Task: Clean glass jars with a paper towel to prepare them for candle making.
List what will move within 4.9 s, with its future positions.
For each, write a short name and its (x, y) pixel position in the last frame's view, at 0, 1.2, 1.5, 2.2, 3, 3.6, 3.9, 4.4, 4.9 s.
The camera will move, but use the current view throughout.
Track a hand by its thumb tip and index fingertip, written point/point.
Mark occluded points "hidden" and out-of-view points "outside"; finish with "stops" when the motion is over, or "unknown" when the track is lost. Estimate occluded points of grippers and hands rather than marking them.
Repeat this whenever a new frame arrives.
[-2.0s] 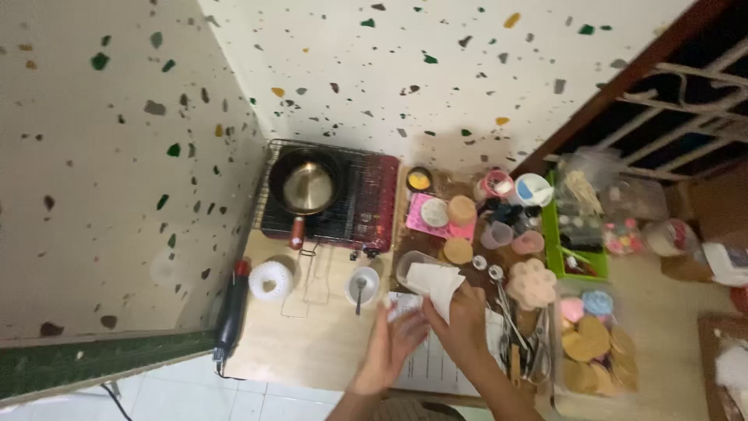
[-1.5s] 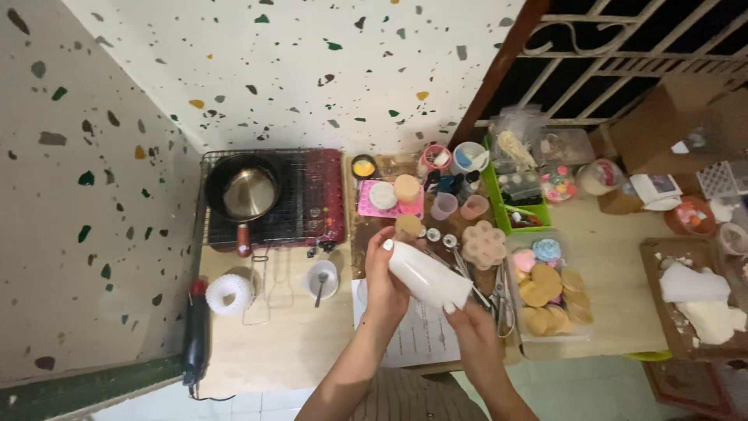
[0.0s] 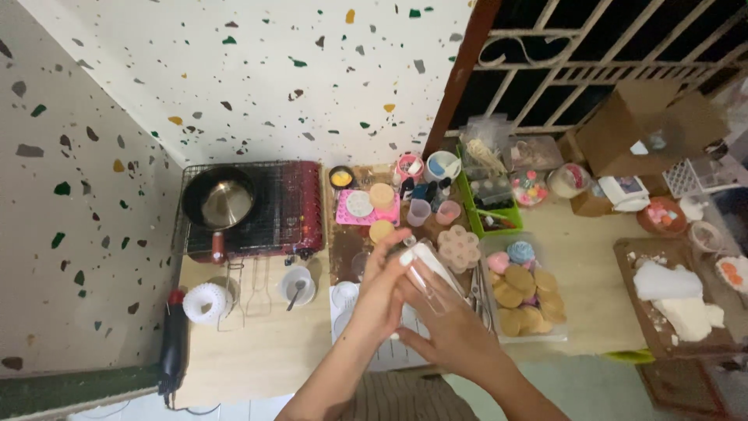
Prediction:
white paper towel: (428, 267) (424, 297) (423, 248) (423, 257) (441, 279) (431, 312) (385, 231) (344, 249) (357, 275)
clear glass jar: (425, 274) (412, 264) (415, 258) (417, 269) (423, 282) (411, 293) (404, 215) (337, 241) (338, 245)
left hand: (406, 259)/(406, 234) (378, 228)/(381, 219) (389, 233)/(401, 232) (396, 244)/(412, 245) (424, 299)/(412, 243) (417, 327)/(424, 275) (295, 261)/(265, 232) (288, 356)/(279, 346) (313, 341)/(309, 328)
right hand: (396, 337)/(398, 279) (443, 329)/(434, 295) (445, 309)/(433, 259) (441, 292)/(420, 271) (449, 283)/(452, 261) (426, 282)/(417, 279) (387, 219)/(391, 218) (350, 239)/(352, 239) (363, 266)/(366, 266)

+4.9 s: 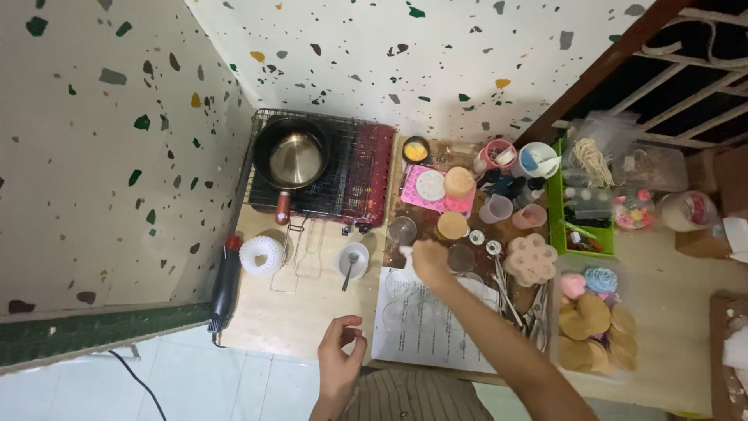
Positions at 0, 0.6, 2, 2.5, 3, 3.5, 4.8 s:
white paper towel: (408, 262) (404, 287) (472, 358) (506, 353) (482, 374) (545, 314) hidden
clear glass jar: (425, 255) (420, 265) (471, 310) (477, 324) (471, 324) (374, 262) (423, 244)
left hand: (359, 336)/(358, 321) (372, 296)/(381, 283) (482, 311)/(478, 275) outside/(526, 332) (480, 347)/(491, 317) (321, 280)/(336, 250) (311, 297)/(318, 283)
right hand: (417, 255)/(420, 254) (422, 302)/(424, 290) (468, 374)/(463, 332) (522, 385)/(500, 343) (474, 412)/(470, 356) (556, 299)/(544, 297) (443, 215)/(456, 213)

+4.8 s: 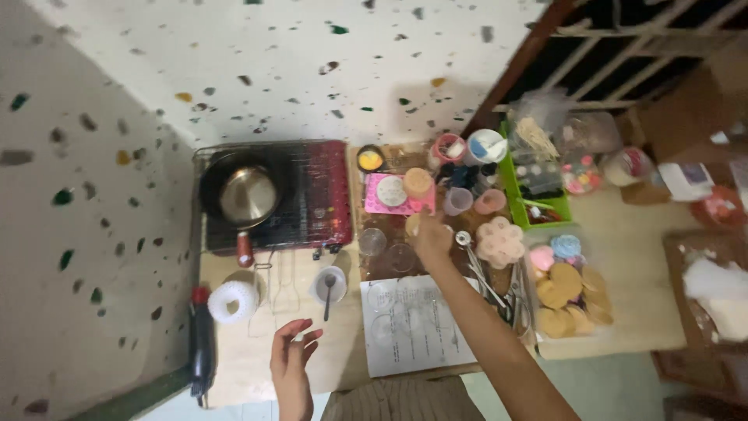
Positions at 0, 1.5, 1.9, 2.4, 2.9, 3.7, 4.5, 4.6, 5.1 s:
white paper towel: hidden (552, 291) (599, 281) (586, 272) (579, 279) (580, 288) (596, 337) (599, 339) (583, 384)
round wooden lid: (417, 225) (570, 280) hidden hidden hidden hidden hidden hidden hidden
stack of round wooden lids: hidden (602, 287) (597, 277) (586, 265) (578, 272) (582, 280) (568, 302) (566, 306) (552, 341)
left hand: (298, 341)/(302, 324) (361, 330)/(359, 319) (361, 329)/(359, 320) (351, 339)/(348, 330) (371, 346)/(370, 336) (352, 365)/(352, 356) (542, 309)/(554, 260) (546, 317)/(549, 263) (522, 352)/(550, 293)
right hand: (410, 220)/(422, 215) (538, 289)/(570, 273) (591, 271)/(610, 272) (570, 271)/(599, 263) (565, 267)/(578, 262) (572, 272)/(592, 270) (552, 333)/(579, 292) (556, 341)/(574, 296) (535, 368)/(564, 346)

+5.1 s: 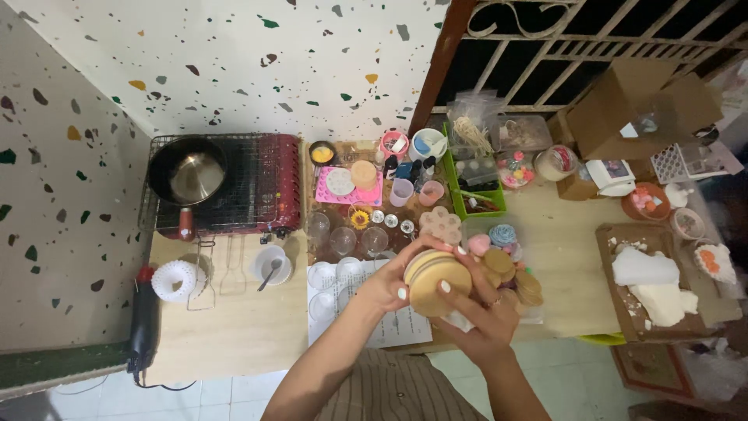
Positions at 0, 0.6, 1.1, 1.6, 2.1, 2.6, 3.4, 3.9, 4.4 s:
white paper towel: (460, 318) (464, 293) (528, 272) (478, 239) (409, 221) (394, 213) (370, 201) (362, 215) (365, 198)
clear glass jar: (360, 219) (360, 219) (360, 219) (360, 219) (360, 219) (360, 219) (360, 219) (359, 214) (354, 196)
stack of round wooden lids: (437, 282) (454, 257) (525, 263) (526, 279) stops
yellow wax sunflower: (360, 219) (360, 219) (360, 219) (360, 219) (360, 219) (360, 219) (360, 219) (358, 216) (349, 198)
left hand: (407, 289)/(446, 247) (433, 257)/(434, 245) (329, 289)/(335, 282) (276, 340)/(281, 332) (263, 364)/(270, 359) (250, 404)/(252, 396) (245, 390)/(251, 382) (244, 389)/(250, 380) (254, 352)/(260, 342)
right hand: (426, 310)/(442, 283) (459, 272)/(465, 256) (518, 261)/(535, 257) (469, 237)/(481, 228) (411, 219)/(410, 207) (353, 216)/(359, 214) (364, 204)/(364, 198) (353, 222)/(359, 197) (351, 211)/(358, 182)

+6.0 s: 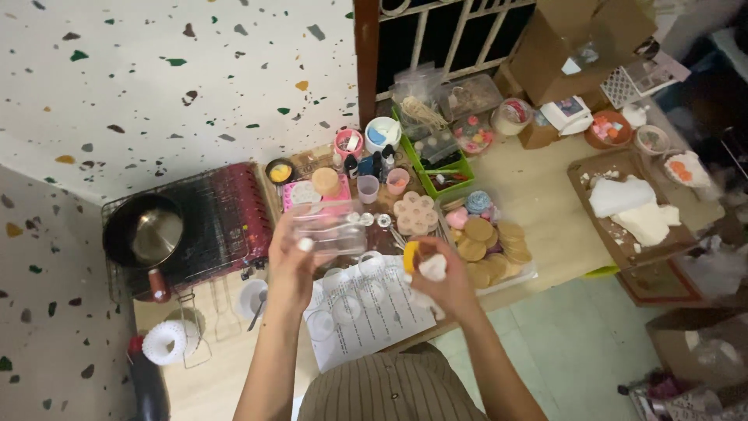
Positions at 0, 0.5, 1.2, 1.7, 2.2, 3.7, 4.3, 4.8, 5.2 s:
white paper towel: (430, 278) (491, 252) (575, 216) (496, 218) (508, 230) (428, 315) (327, 224) hidden hidden
clear glass jar: (328, 229) (345, 225) (380, 224) (390, 227) (378, 232) (396, 313) (336, 216) (337, 221) (324, 222)
yellow wax sunflower: (415, 257) (479, 227) (567, 184) (485, 212) stops
left hand: (320, 249)/(312, 209) (314, 232)/(335, 210) (352, 223)/(372, 209) (361, 210)/(401, 203) (359, 228)/(381, 212) (392, 356)/(401, 333) (243, 377)/(206, 367) (241, 375)/(208, 365) (249, 379)/(218, 370)

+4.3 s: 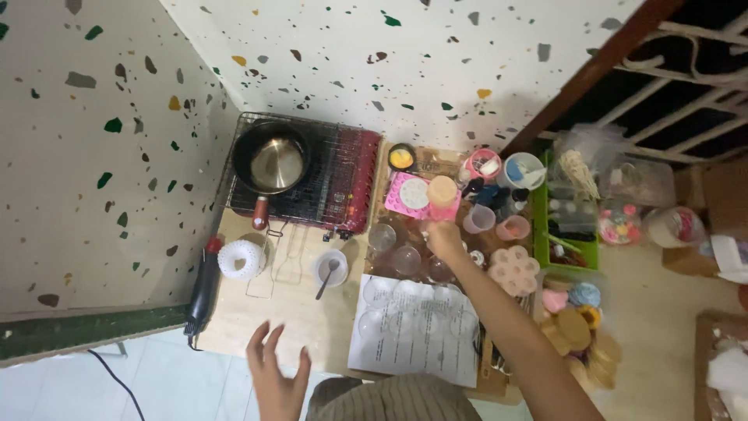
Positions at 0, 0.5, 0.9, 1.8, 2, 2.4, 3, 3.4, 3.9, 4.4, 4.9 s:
white paper towel: (425, 235) hidden hidden (445, 332) (448, 329) (443, 337) (465, 312) (484, 353) (454, 343) (467, 317) (456, 304)
clear glass jar: (406, 260) (406, 260) (407, 259) (417, 297) (442, 305) (469, 336) (477, 324) (493, 333) (479, 322) (453, 289) (428, 263)
left hand: (305, 351)/(281, 326) (306, 349)/(284, 326) (310, 358)/(290, 336) (393, 290)/(418, 279) (419, 296)/(436, 278) (450, 348)/(466, 286) (480, 320)/(483, 287) (478, 380)/(502, 291) (463, 300)/(469, 249) (431, 313)/(451, 227) (401, 241)/(420, 233)
right hand: (430, 237)/(425, 231) (425, 244)/(427, 243) (397, 257)/(396, 249) (431, 354)/(448, 348) (435, 360)/(448, 341) (460, 420)/(453, 333) (456, 397)/(467, 326) outside/(493, 333) (447, 371)/(457, 309) (491, 330)/(474, 303) (457, 276)/(455, 270)

